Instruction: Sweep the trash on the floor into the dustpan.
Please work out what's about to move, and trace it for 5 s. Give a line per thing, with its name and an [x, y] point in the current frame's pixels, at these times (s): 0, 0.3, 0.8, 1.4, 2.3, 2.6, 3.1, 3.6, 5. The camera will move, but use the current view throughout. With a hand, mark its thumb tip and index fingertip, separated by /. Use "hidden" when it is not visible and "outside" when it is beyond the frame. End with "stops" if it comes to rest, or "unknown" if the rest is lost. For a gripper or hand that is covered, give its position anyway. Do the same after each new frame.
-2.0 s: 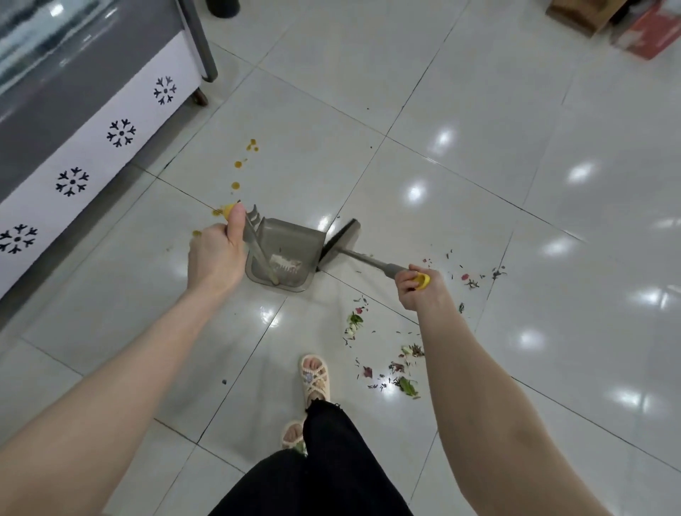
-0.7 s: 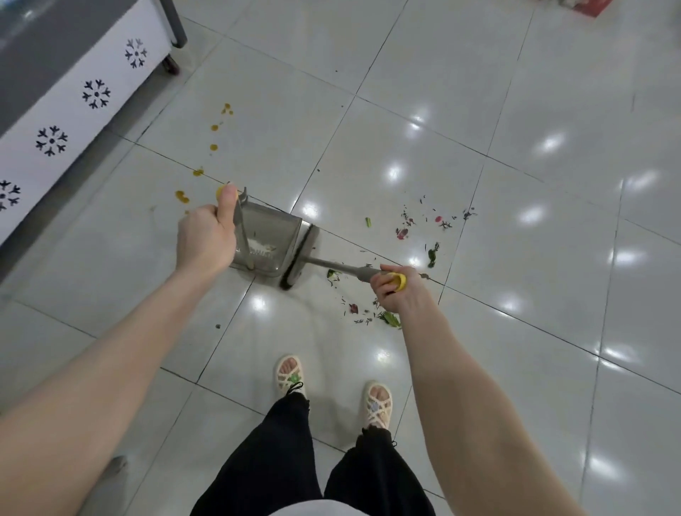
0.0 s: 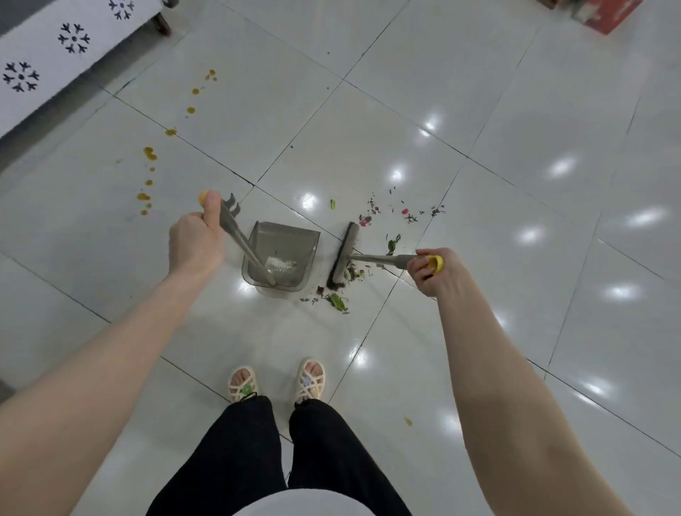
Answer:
gray long-handled dustpan: [276, 255] [281, 264] [201, 339] [227, 380] [337, 313] [344, 276] [426, 224] [483, 245] [590, 223]
gray broom with yellow tip: [362, 257] [354, 265] [269, 337] [329, 360] [389, 304] [391, 275] [448, 224] [495, 203] [554, 181]
pile of green and red vegetable scraps: [346, 279] [360, 273] [360, 273] [360, 273] [360, 273] [360, 273] [360, 273] [360, 273] [410, 226]
left hand: [208, 186]/[220, 233] [213, 201]/[225, 248] [135, 284]/[157, 324] [162, 332]/[182, 367] [290, 264]/[289, 304] [305, 226]/[305, 269] [389, 189]/[388, 229] [456, 230]/[445, 265] [602, 235]/[577, 260]
right hand: [413, 255]/[410, 257] [425, 263]/[422, 267] [348, 323]/[342, 331] [407, 351]/[401, 361] [459, 276]/[457, 284] [454, 247]/[451, 256] [508, 184]/[510, 187] [531, 150]/[537, 153] [561, 128]/[568, 133]

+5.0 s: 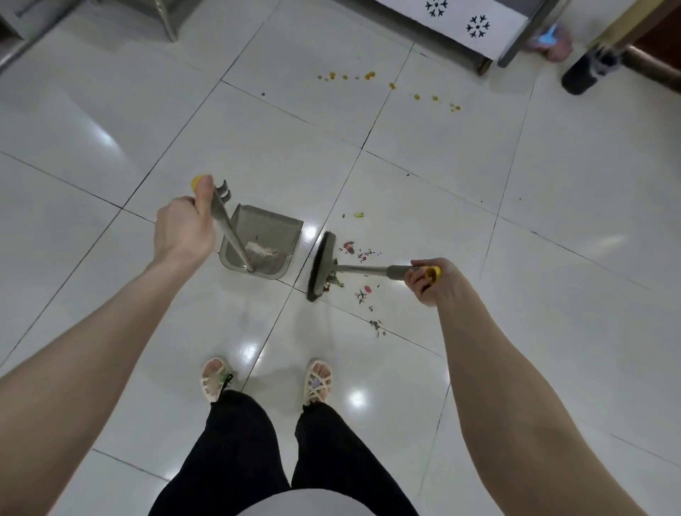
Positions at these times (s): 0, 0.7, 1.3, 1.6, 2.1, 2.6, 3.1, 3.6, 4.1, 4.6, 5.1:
gray long-handled dustpan: [257, 240] [294, 233] [285, 152] [306, 169] [352, 237] [304, 270] [283, 275] [325, 283] [280, 296] [298, 296] [392, 325]
gray broom with yellow tip: [342, 268] [373, 228] [355, 177] [379, 204] [425, 245] [356, 261] [340, 283] [400, 282] [340, 297] [372, 295] [445, 305]
pile of green and red vegetable scraps: [343, 277] [357, 270] [357, 270] [357, 270] [364, 276] stops
left hand: [205, 172]/[207, 219] [245, 157]/[241, 209] [258, 94]/[250, 145] [286, 110]/[276, 157] [319, 172]/[304, 216] [256, 208]/[248, 251] [242, 225]/[239, 272] [263, 242]/[265, 279] [228, 241]/[229, 284] [259, 250]/[254, 293] [341, 294]/[333, 318]
right hand: [409, 266]/[402, 271] [430, 239]/[429, 239] [396, 201]/[393, 196] [427, 232]/[425, 228] [483, 263]/[483, 261] [416, 259]/[427, 263] [395, 272]/[400, 274] [458, 272]/[456, 277] [411, 291]/[415, 288] [432, 290]/[429, 294] [511, 282]/[514, 290]

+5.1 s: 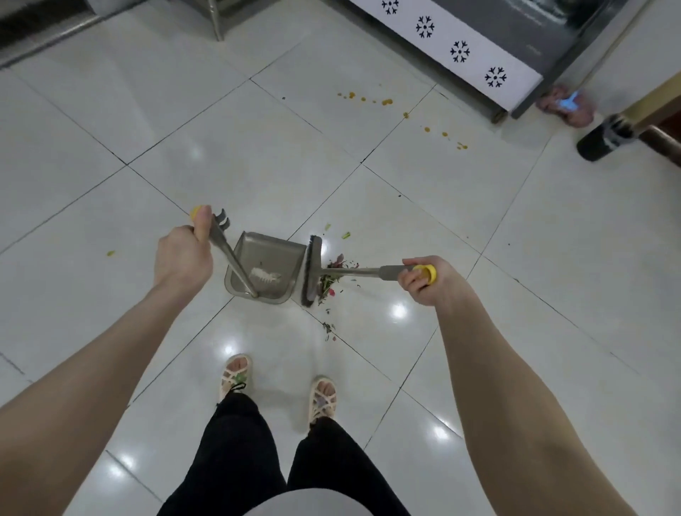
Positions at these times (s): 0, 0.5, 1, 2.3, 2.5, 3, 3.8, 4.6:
gray long-handled dustpan: [261, 266] [251, 330] [257, 400] [364, 300] [361, 311] [389, 297] [365, 231] [303, 174]
gray broom with yellow tip: [332, 271] [323, 328] [332, 389] [415, 287] [412, 310] [434, 286] [416, 221] [367, 198]
pile of green and red vegetable scraps: [332, 278] [332, 278] [332, 278] [332, 278] [332, 278] [332, 278] [419, 235] [384, 213]
left hand: [202, 211]/[203, 243] [190, 295]/[192, 307] [194, 364]/[197, 393] [308, 286]/[301, 295] [307, 294]/[304, 311] [339, 272]/[327, 291] [317, 179]/[312, 220] [280, 114]/[271, 148]
right hand: [402, 265]/[399, 270] [392, 303]/[394, 308] [395, 348]/[397, 359] [464, 239]/[469, 241] [455, 258]/[464, 258] [480, 244]/[490, 247] [468, 207]/[474, 210] [420, 205]/[425, 204]

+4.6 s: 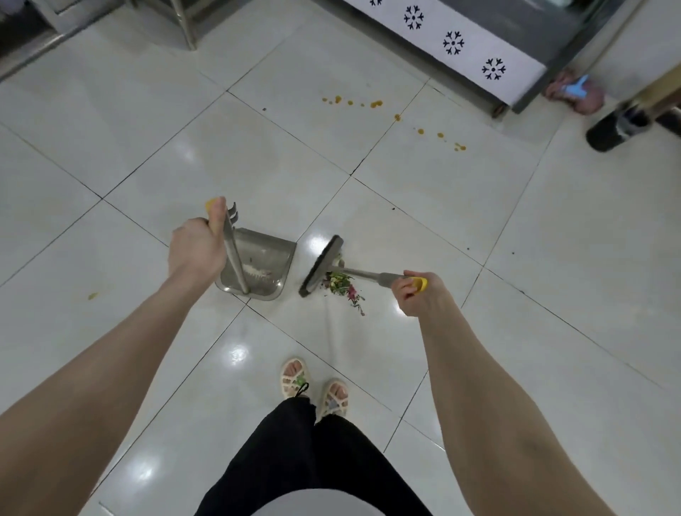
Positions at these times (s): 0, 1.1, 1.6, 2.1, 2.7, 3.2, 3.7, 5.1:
gray long-handled dustpan: [254, 263] [286, 235] [292, 250] [275, 264] [312, 263] [346, 220] [406, 187] [412, 296]
gray broom with yellow tip: [337, 269] [362, 253] [366, 254] [339, 294] [385, 271] [425, 229] [472, 184] [451, 262]
pile of green and red vegetable scraps: [340, 286] [340, 286] [340, 286] [340, 286] [372, 297] [356, 288] stops
left hand: [218, 202]/[215, 234] [257, 167]/[248, 213] [240, 186]/[236, 221] [237, 204]/[235, 248] [271, 190]/[264, 236] [323, 146]/[309, 192] [368, 146]/[359, 178] [369, 272]/[360, 311]
right hand: [399, 274]/[404, 276] [413, 258]/[417, 259] [428, 261]/[433, 264] [401, 284]/[402, 290] [454, 273]/[455, 278] [487, 247]/[487, 251] [486, 202]/[490, 199] [478, 292]/[477, 285]

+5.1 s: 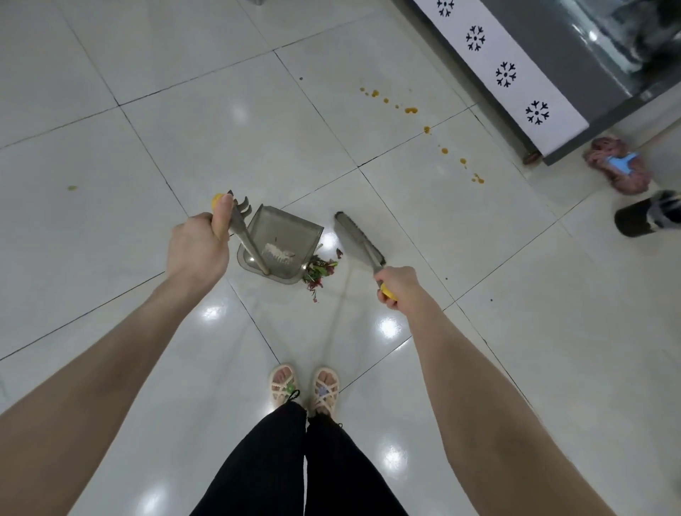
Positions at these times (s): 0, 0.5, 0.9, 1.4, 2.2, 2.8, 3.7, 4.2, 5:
gray long-handled dustpan: [277, 244] [275, 272] [376, 279] [500, 305] [418, 334] [250, 374] [299, 265] [349, 173] [337, 9]
gray broom with yellow tip: [363, 246] [374, 265] [474, 297] [577, 333] [457, 312] [352, 319] [395, 238] [420, 168] [385, 9]
left hand: [222, 190]/[219, 239] [239, 218]/[233, 266] [352, 224]/[330, 264] [476, 250]/[445, 284] [378, 286]/[368, 328] [191, 332]/[196, 369] [243, 215]/[246, 264] [302, 107]/[300, 159] outside/[301, 14]
right hand: [378, 285]/[381, 279] [398, 305]/[402, 302] [483, 340]/[485, 336] [579, 368]/[579, 365] [464, 338]/[469, 335] [374, 345]/[377, 342] [425, 265]/[427, 264] [443, 188]/[448, 187] [405, 26]/[407, 24]

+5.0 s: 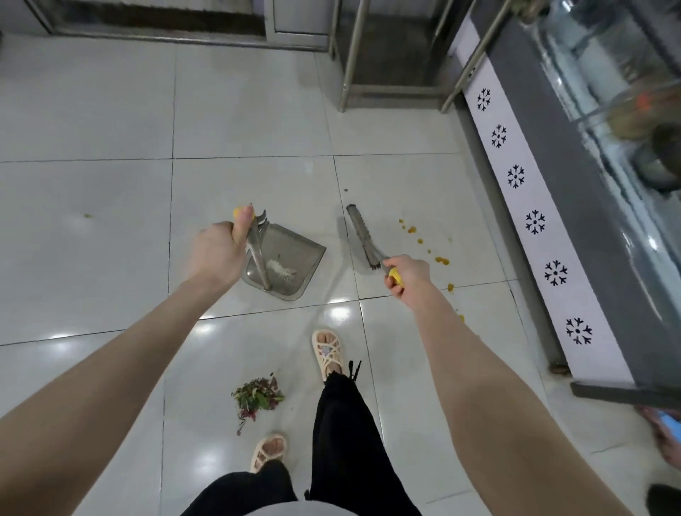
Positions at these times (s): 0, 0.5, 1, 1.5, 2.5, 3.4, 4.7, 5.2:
gray long-handled dustpan: [280, 260] [312, 141] [305, 134] [249, 221] outside outside outside outside
gray broom with yellow tip: [369, 244] [378, 143] [364, 144] [322, 213] [211, 475] outside outside outside
left hand: [247, 204]/[239, 249] [293, 98]/[273, 150] [283, 98]/[268, 146] [209, 184]/[205, 221] outside outside outside outside
right hand: [385, 269]/[388, 268] [385, 169]/[387, 168] [374, 175]/[374, 172] [347, 243]/[348, 240] outside outside outside outside

